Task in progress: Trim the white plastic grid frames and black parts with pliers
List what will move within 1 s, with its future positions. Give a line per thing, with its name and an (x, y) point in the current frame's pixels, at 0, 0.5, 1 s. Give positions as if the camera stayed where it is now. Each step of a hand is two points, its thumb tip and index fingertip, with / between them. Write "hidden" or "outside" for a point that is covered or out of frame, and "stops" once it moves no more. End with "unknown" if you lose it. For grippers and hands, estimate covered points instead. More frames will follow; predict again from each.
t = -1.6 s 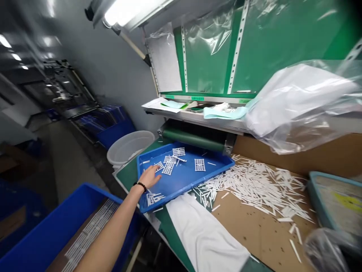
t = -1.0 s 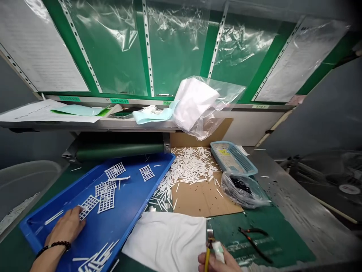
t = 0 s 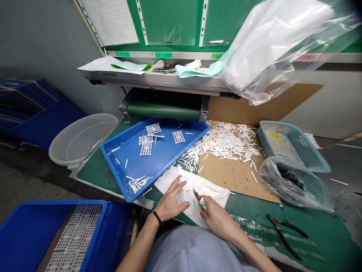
yellow-handled cutting pliers: (200, 201) (193, 202) (189, 199)
white plastic grid frame: (182, 197) (178, 195) (176, 191)
left hand: (185, 202)/(186, 183) (186, 203)/(177, 179) (185, 202)/(177, 179)
right hand: (204, 211)/(198, 203) (196, 212)/(193, 207) (191, 206)/(190, 204)

